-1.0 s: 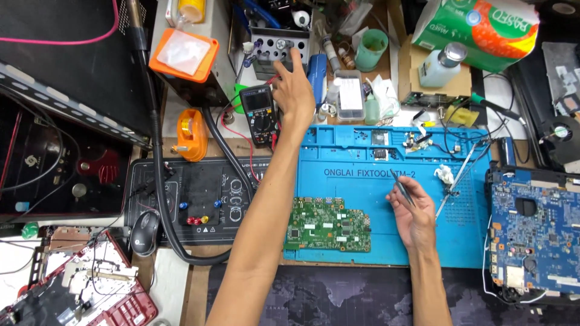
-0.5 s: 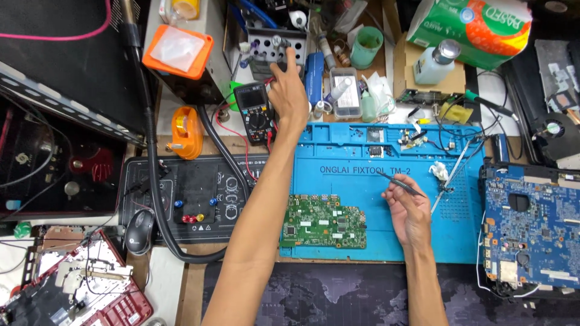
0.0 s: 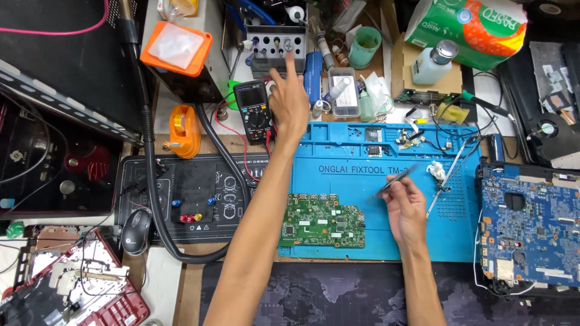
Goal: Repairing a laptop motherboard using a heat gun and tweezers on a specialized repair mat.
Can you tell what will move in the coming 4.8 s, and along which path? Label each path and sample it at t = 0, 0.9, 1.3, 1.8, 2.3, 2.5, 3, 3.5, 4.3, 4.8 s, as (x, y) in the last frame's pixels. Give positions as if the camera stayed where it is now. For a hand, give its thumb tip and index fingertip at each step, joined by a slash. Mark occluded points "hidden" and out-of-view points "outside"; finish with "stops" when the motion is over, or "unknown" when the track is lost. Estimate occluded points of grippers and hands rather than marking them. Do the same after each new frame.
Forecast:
dark metal tweezers: (396, 180) (300, 48) (295, 42) hidden hidden hidden hidden hidden hidden hidden
crumpled white tissue wad: (436, 170) (436, 170) (436, 170) (436, 170) (436, 170) (436, 170) (436, 170) (430, 165) (309, 210) (296, 211)
left hand: (298, 76)/(290, 54) (256, 163)/(265, 157) (253, 163)/(263, 157) (254, 163)/(263, 157) (254, 163)/(264, 157) (254, 163)/(265, 159) (264, 170)/(275, 172) (276, 206)/(284, 205) (307, 245)/(276, 203) (302, 248)/(282, 213)
right hand: (394, 184)/(393, 182) (299, 50)/(300, 44) (294, 43)/(295, 39) (293, 62)/(295, 41) (273, 49)/(263, 37) (282, 76)/(262, 71) (380, 181)/(379, 174) (426, 176)/(422, 170) (313, 217)/(307, 208) (302, 217)/(302, 218)

